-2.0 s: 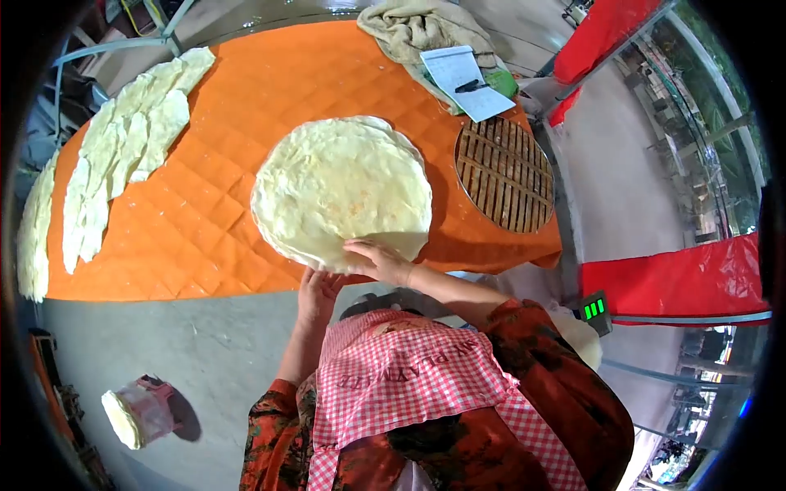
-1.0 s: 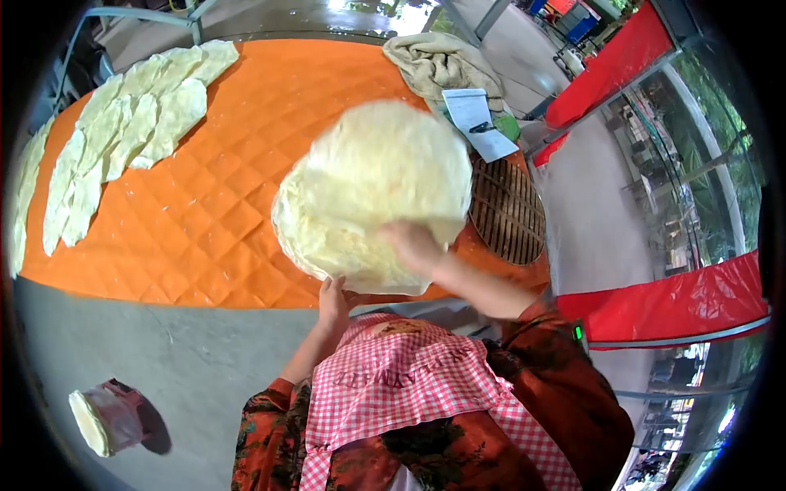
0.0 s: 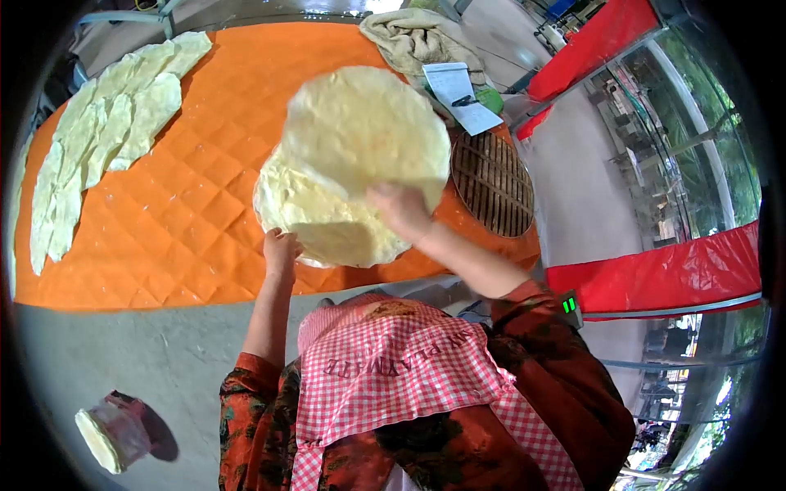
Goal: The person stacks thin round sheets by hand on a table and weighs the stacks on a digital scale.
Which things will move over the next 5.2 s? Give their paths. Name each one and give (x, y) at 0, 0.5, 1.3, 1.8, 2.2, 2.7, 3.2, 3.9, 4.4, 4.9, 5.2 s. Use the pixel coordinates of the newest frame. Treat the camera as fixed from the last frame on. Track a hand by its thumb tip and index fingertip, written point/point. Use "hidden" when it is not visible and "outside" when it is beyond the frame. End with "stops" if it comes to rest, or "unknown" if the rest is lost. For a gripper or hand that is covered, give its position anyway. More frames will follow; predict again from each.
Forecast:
stack of thin round pale sheets: (362, 150) (345, 188) (336, 170) (337, 167) (342, 183) (349, 182) (349, 94) (344, 185) (335, 144) (346, 179) (336, 186)
left hand: (293, 234)/(285, 229) (320, 244)/(325, 238) (297, 250)/(286, 243) (305, 246)/(308, 243) (315, 252)/(319, 243) (311, 243)/(322, 236) (327, 243)/(316, 238) (316, 253)/(316, 251) (307, 262)/(306, 260) (322, 261)/(322, 264) (328, 257)/(328, 252)
right hand: (385, 200)/(375, 198) (361, 246)/(356, 237) (349, 208)/(343, 209) (368, 124)/(363, 125) (374, 222)/(366, 218) (377, 238)/(364, 222) (390, 95)/(382, 88) (367, 234)/(358, 227) (372, 161)/(369, 157) (363, 216)/(359, 215) (353, 239)/(344, 231)

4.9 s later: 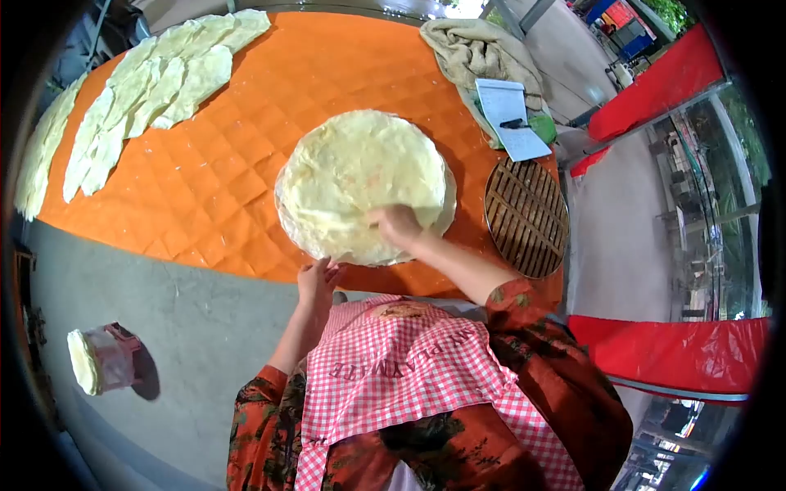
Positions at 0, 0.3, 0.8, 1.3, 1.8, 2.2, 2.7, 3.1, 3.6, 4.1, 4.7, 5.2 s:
stack of thin round pale sheets: (365, 182) (353, 186) (351, 138) (393, 185) (376, 183) (359, 155) (349, 183) (343, 185) (345, 184) (346, 184) (346, 181) (340, 184)
left hand: (325, 258)/(325, 261) (331, 255)/(332, 250) (322, 266)/(321, 262) (343, 258)/(337, 251) (297, 222)/(300, 213) (303, 249)/(299, 249) (305, 252)/(308, 251) (307, 251)/(307, 247) (315, 250)/(318, 249) (320, 245)/(331, 245) (330, 257)/(334, 246) (307, 262)/(302, 258)
right hand: (373, 223)/(370, 221) (358, 243)/(351, 234) (392, 148)/(382, 146) (398, 240)/(401, 233) (389, 225)/(386, 221) (398, 124)/(393, 126) (355, 238)/(353, 236) (361, 226)/(355, 223) (362, 235)/(352, 230) (362, 230)/(353, 227) (367, 184)/(362, 189) (354, 233)/(351, 225)

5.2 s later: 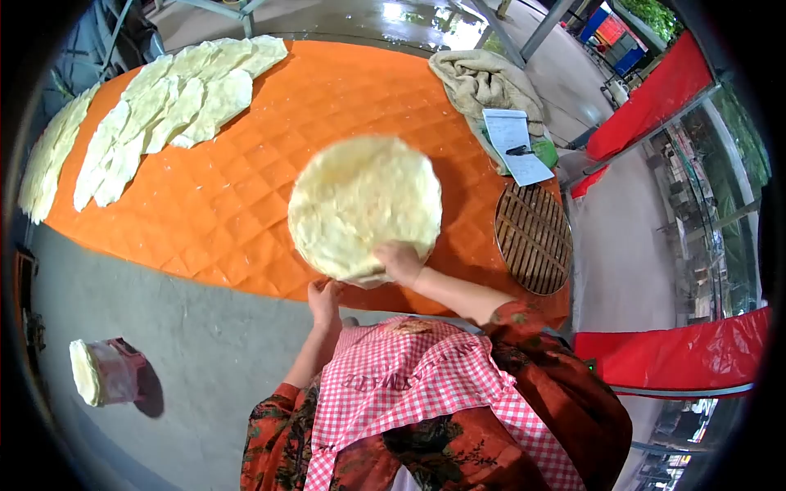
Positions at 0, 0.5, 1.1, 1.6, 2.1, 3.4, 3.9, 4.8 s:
stack of thin round pale sheets: (365, 209) (366, 205) (359, 219) (365, 229) (409, 285) (540, 429) (560, 437) (543, 426)
left hand: (332, 283)/(327, 279) (329, 273)/(340, 267) (303, 254)/(304, 244) (312, 260)/(312, 253) (357, 292)/(358, 282) (538, 423)/(536, 416) (546, 453)/(544, 444) (522, 456)/(522, 453)
right hand: (379, 255)/(376, 247) (383, 258)/(378, 249) (420, 199)/(416, 192) (421, 218)/(424, 210) (478, 314)/(494, 301) (558, 453)/(557, 448) (586, 448)/(588, 444) (579, 408)/(584, 400)

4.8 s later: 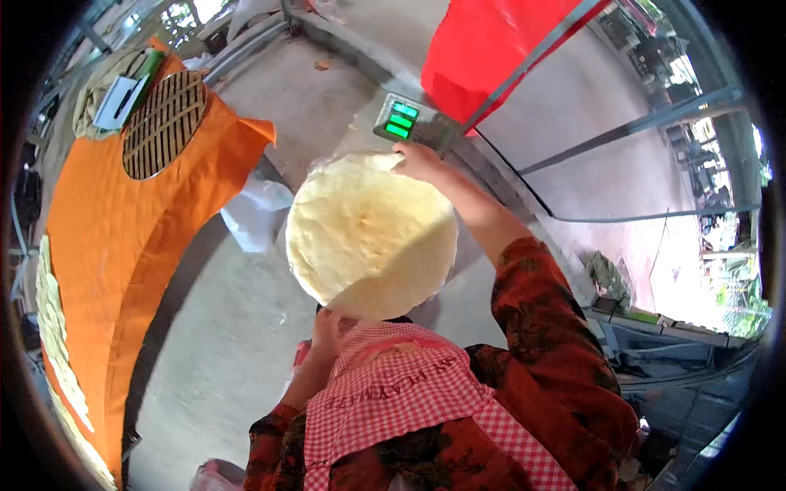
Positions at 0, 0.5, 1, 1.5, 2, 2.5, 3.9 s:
left hand: (342, 308)/(350, 301) (274, 256)/(289, 251) (266, 267)/(280, 267) (201, 379)/(214, 374) (221, 431)/(227, 426) (121, 443)/(123, 442) (84, 431)/(84, 424)
right hand: (395, 168)/(398, 151) (475, 237)/(460, 240) (492, 280)/(483, 280) (281, 244)/(280, 242) (156, 356)/(160, 355) (87, 375)/(89, 375) (75, 416)/(73, 416)

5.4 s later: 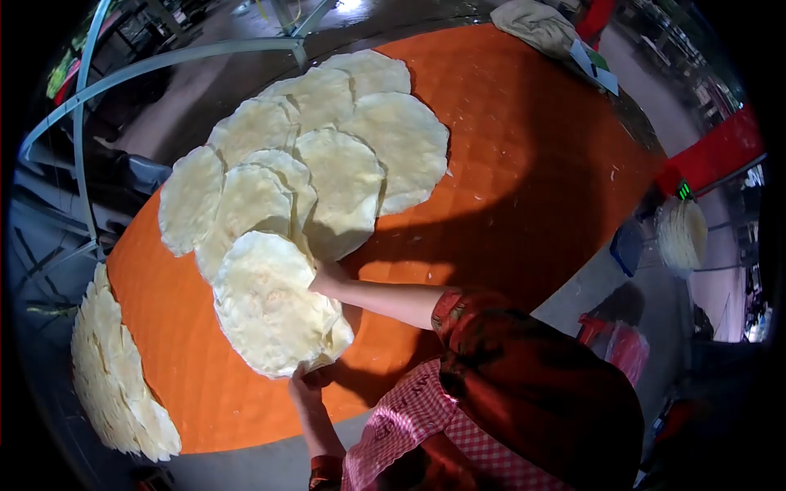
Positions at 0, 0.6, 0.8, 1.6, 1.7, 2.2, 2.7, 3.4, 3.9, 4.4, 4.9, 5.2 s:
stack of thin round pale sheets: (278, 303) (266, 274) (184, 227) (242, 219) (240, 218) (538, 88) (571, 124) stops
stack of thin round pale sheets: (190, 199) (190, 199) (190, 199) (190, 199) (190, 199) (190, 199) (190, 199) (213, 179) (214, 182) (246, 148) (293, 166) (310, 185)
left hand: (298, 366)/(303, 361) (270, 360)/(268, 340) (197, 321)/(194, 308) (278, 282)/(257, 268) (282, 288)/(266, 277) (297, 312)/(286, 304) stops
right hand: (306, 285)/(308, 269) (223, 244)/(205, 226) (189, 182)/(182, 169) (262, 217)/(262, 220) (284, 203)/(284, 204) (590, 106)/(591, 104) (267, 175)/(269, 175) (229, 153)/(236, 146) (242, 139)/(249, 131) (270, 115)/(276, 105) (334, 132)/(335, 123) (338, 149)/(343, 140)

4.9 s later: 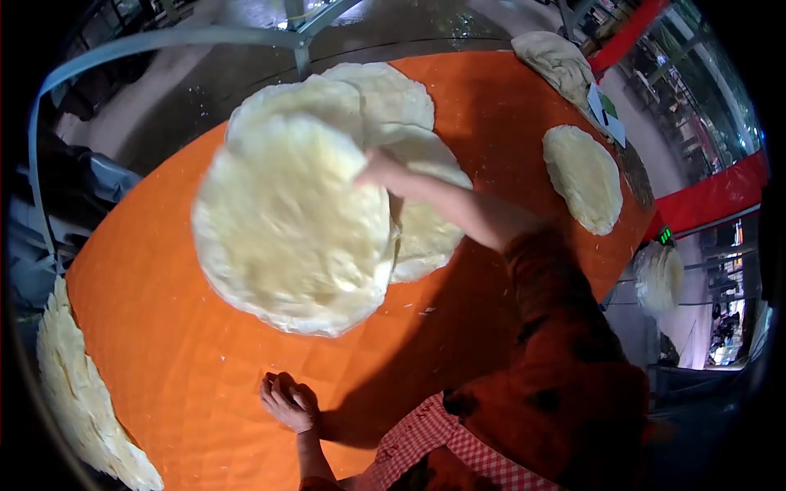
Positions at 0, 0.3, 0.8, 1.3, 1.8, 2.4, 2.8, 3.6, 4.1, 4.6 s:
stack of thin round pale sheets: (292, 221) (315, 231) (303, 137) (339, 115) (419, 172) (421, 80) (382, 111) (576, 303) (727, 221) (651, 196)
left hand: (291, 389)/(277, 380) (294, 388)/(279, 381) (291, 383)/(279, 379) (295, 387)/(278, 380) (296, 385)/(278, 378) (303, 383)/(286, 380) (300, 382)/(286, 378) (319, 396)/(309, 393) (535, 330)/(538, 323) (605, 287)/(605, 284)
right hand: (348, 179)/(348, 163) (343, 192)/(348, 178) (347, 112)/(353, 103) (338, 88)/(332, 83) (445, 151)/(443, 142) (404, 51)/(398, 42) (416, 103)/(423, 96) (532, 293)/(526, 285) (688, 173)/(683, 169) (610, 225)/(608, 227)

